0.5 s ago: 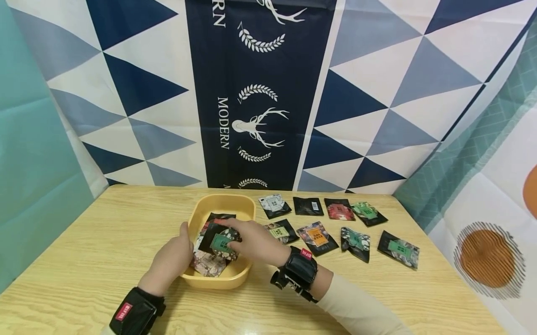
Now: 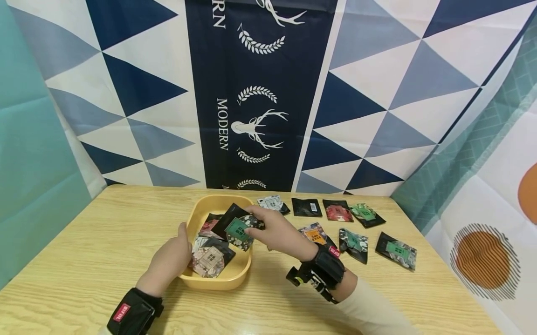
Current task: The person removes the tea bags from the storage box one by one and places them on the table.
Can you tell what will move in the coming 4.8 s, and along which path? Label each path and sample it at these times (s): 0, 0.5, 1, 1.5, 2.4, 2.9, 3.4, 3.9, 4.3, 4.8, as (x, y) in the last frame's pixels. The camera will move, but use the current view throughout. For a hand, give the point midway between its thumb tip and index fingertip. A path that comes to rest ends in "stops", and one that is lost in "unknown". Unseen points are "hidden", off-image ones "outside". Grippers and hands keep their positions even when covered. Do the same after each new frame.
green and black tea bag: (237, 228) (271, 244) (281, 268) (278, 274) (277, 279) stops
right hand: (251, 222) (283, 237) (289, 261) (286, 265) (284, 252) (254, 245) (225, 258) (216, 264) stops

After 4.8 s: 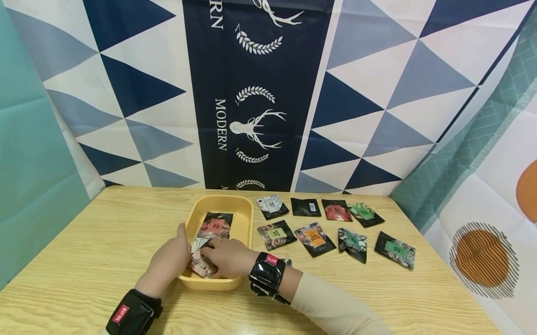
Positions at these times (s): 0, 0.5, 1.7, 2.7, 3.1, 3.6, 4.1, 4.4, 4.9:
beige and black tea bag: (204, 264) (203, 262) (226, 234) (293, 258) (311, 263) (312, 273) (315, 282) (315, 282) (316, 292)
right hand: (213, 266) (214, 265) (235, 236) (309, 257) (327, 266) (328, 280) (327, 297) (326, 298) (298, 271)

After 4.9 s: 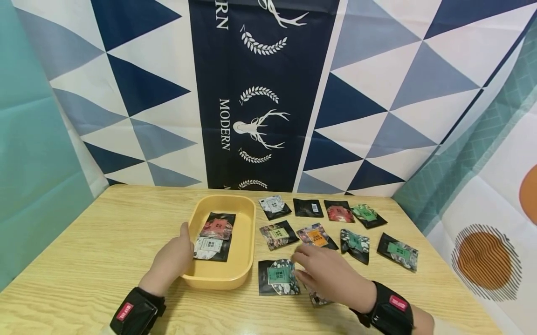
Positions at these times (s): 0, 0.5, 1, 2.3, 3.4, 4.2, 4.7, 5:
red and black tea bag: (218, 226) (218, 226) (214, 227) (216, 229) (224, 226) (270, 231) (306, 236) (345, 253)
right hand: (301, 271) (251, 243) (226, 234) (226, 234) (235, 228) (280, 231) (314, 240) (353, 257)

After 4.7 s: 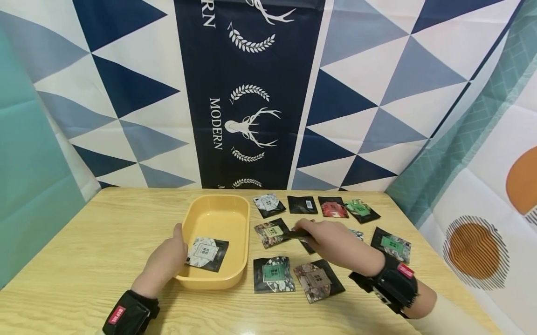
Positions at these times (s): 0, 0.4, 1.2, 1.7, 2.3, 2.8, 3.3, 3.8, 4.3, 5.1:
red and black tea bag: (294, 234) (327, 250) (360, 262) (356, 285) (357, 291) (360, 286) stops
right hand: (307, 237) (345, 253) (377, 268) (369, 287) (367, 294) (359, 279) (291, 244) (230, 240) (221, 247) (216, 254)

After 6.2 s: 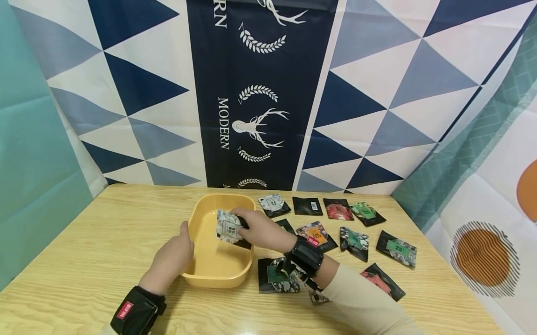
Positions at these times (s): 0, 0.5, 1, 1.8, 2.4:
white and black tea bag: (232, 229) (256, 223) (290, 231) (354, 239) (409, 264)
right hand: (240, 222) (264, 219) (297, 229) (362, 232) (416, 259)

